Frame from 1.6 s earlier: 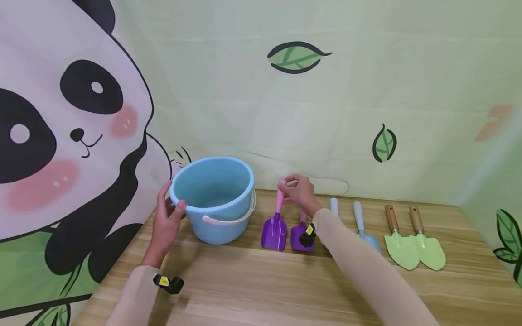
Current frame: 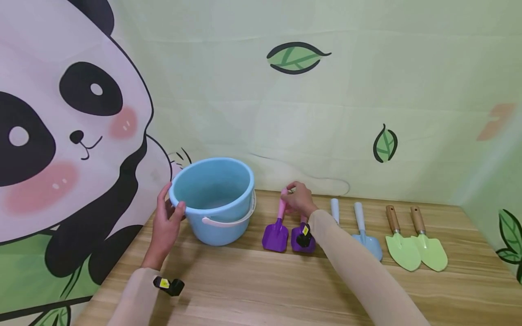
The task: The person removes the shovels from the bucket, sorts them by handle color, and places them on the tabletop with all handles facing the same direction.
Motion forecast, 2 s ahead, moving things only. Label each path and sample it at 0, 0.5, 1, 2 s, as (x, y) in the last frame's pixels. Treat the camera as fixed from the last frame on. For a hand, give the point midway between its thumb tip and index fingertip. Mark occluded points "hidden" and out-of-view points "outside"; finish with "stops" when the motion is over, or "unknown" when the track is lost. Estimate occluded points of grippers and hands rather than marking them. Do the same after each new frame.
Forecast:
left hand: (182, 190) (182, 189) (183, 189) (195, 190)
right hand: (279, 191) (283, 189) (287, 186) (333, 208)

